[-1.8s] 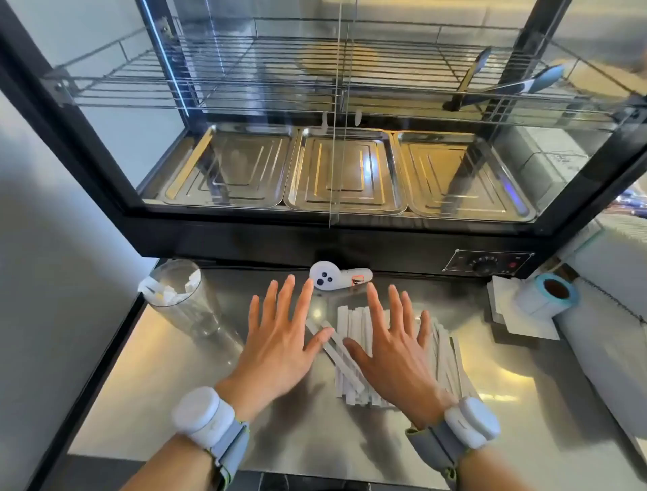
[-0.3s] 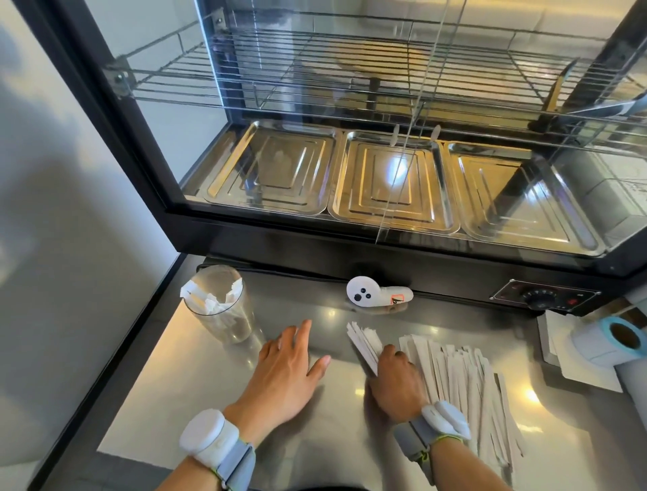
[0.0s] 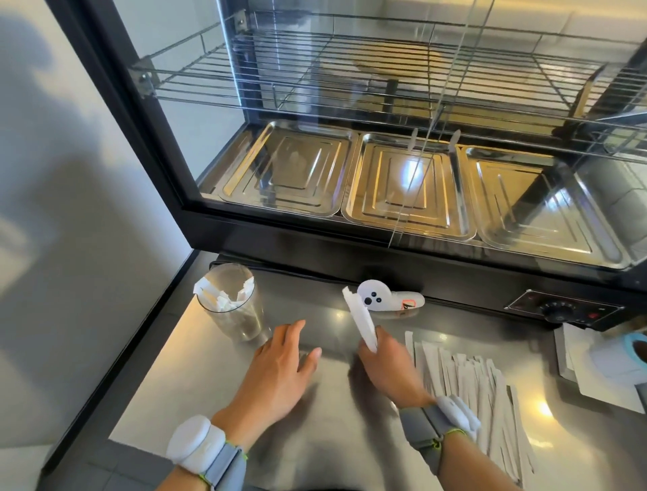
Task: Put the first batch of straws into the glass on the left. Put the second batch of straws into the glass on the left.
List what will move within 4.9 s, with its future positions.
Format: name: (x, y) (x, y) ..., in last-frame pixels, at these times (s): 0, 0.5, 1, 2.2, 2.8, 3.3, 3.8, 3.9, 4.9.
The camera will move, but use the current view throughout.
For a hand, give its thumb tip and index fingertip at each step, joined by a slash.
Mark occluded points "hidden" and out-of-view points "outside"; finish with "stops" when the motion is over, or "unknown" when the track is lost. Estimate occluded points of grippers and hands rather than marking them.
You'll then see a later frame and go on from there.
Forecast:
bunch of white paper-wrapped straws: (365, 326) (333, 287) (304, 237) (228, 286) (226, 294) (219, 294) (229, 292) stops
left hand: (317, 347)/(303, 317) (263, 335)/(259, 323) (227, 334)/(222, 334) (207, 355)/(204, 351) (218, 358)/(215, 353) (220, 363)/(219, 359) (223, 367)/(225, 361) (230, 366)/(231, 361) (353, 357)/(344, 334)
right hand: (364, 342)/(368, 347) (314, 278)/(316, 305) (268, 235)/(269, 248) (218, 256)/(224, 247) (232, 261)/(241, 245) (210, 257)/(226, 229) (229, 274)/(232, 264) (237, 272)/(235, 251) (393, 367)/(425, 326)

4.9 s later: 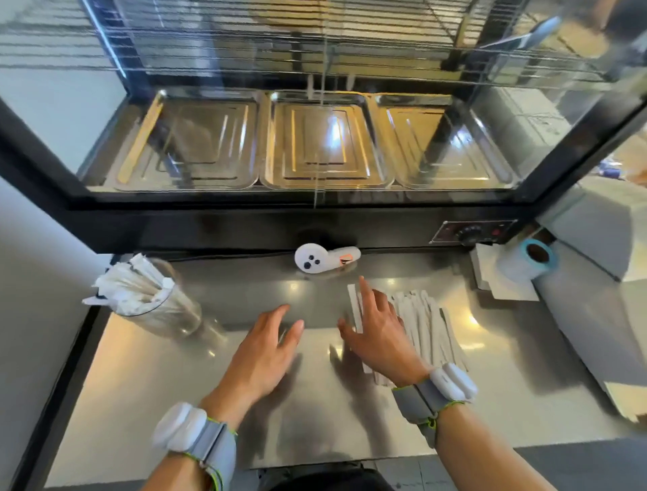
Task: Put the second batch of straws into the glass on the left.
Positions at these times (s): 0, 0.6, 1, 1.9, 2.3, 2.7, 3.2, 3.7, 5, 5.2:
bunch of white paper-wrapped straws: (389, 329) (389, 329) (380, 329) (376, 320) (387, 317) (410, 278) (371, 239) (291, 223) (157, 194) (157, 224)
left hand: (299, 322)/(288, 302) (322, 328)/(311, 308) (314, 333)/(303, 315) (288, 346)/(279, 331) (278, 343)/(270, 329) (276, 343)/(268, 331) (249, 348)/(248, 338) (193, 362)/(184, 351) (145, 349)/(111, 327) (140, 354)/(109, 330)
right hand: (339, 320)/(362, 275) (369, 340)/(391, 300) (363, 336)/(392, 299) (373, 336)/(391, 298) (377, 305)/(388, 310) (398, 277)/(401, 278) (345, 240)/(356, 257) (263, 229)/(276, 260) (95, 212)/(122, 222) (103, 240)/(131, 227)

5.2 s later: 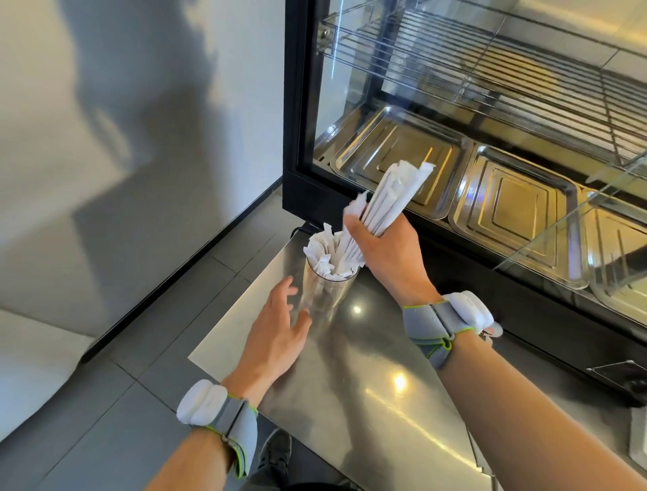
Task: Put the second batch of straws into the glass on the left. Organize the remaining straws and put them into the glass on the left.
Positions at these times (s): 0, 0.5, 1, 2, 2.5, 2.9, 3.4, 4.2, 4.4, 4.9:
bunch of white paper-wrapped straws: (376, 218) (347, 239) (344, 247) (327, 259) (328, 265) stops
bunch of white paper-wrapped straws: (579, 453) (579, 453) (579, 453) (579, 453) (579, 453) (579, 453) (579, 453) (629, 485) (640, 481) outside
left hand: (306, 309)/(293, 276) (299, 309)/(295, 284) (300, 314)/(299, 293) (298, 324)/(305, 307) (305, 327)/(312, 309) (344, 334)/(349, 322) (406, 357)/(409, 344) (486, 411)/(482, 386) (519, 432)/(525, 416) (539, 446)/(556, 448)
right hand: (348, 213)/(359, 211) (355, 206)/(355, 241) (346, 225)/(351, 253) (324, 250)/(330, 205) (334, 265)/(334, 227) (398, 304)/(409, 264) (469, 374)/(504, 339) (559, 472)/(618, 483) (538, 453)/(591, 456) (540, 439)/(546, 432)

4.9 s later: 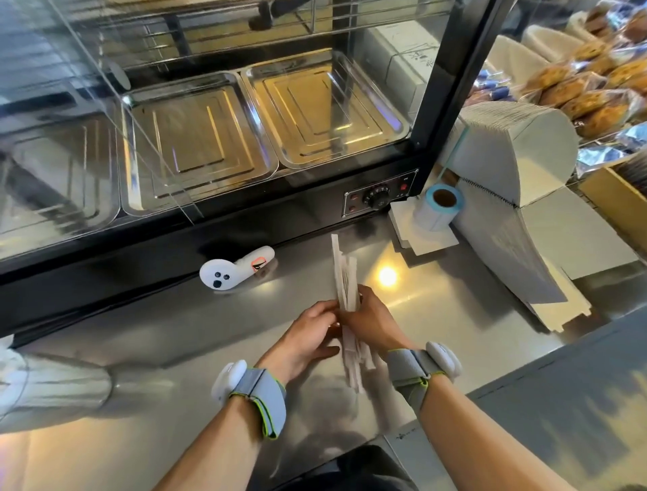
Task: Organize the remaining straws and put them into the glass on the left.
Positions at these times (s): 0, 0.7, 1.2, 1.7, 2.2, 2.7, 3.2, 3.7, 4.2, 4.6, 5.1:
bunch of white paper-wrapped straws: (348, 309) (311, 307) (302, 321) (327, 275) (322, 307) (305, 305) (184, 323) (46, 342) outside outside outside
left hand: (335, 318)/(347, 304) (280, 321)/(293, 308) (243, 342)/(252, 328) (227, 355)/(234, 340) (223, 363)/(227, 349) (186, 380)/(195, 364) (104, 434)/(103, 417) (12, 465)/outside outside outside outside
right hand: (335, 310)/(342, 295) (312, 327)/(324, 311) (323, 330)/(326, 320) (308, 275)/(315, 303) (300, 289)/(305, 283) (287, 288)/(301, 306) (174, 313)/(170, 321) (44, 321)/(29, 335) outside outside outside

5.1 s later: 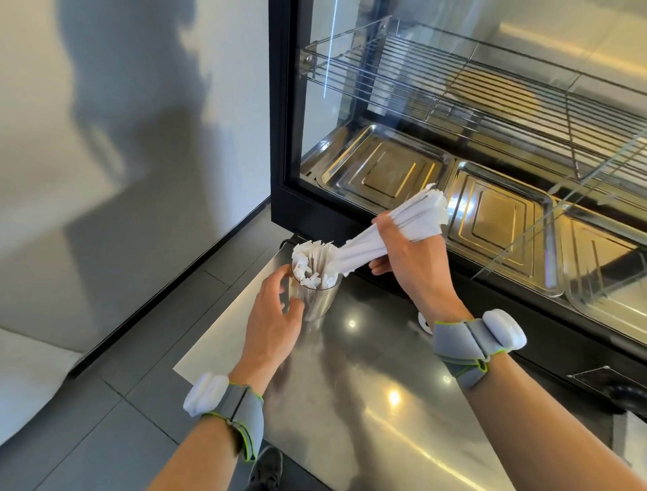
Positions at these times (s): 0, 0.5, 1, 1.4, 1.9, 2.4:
bunch of white paper-wrapped straws: (387, 233) (352, 241) (326, 263) (312, 269) stops
right hand: (381, 218)/(376, 234) (345, 227)/(348, 246) (315, 259)/(343, 213) (310, 232)/(320, 197) (304, 249)/(307, 210) (311, 239)/(297, 210)

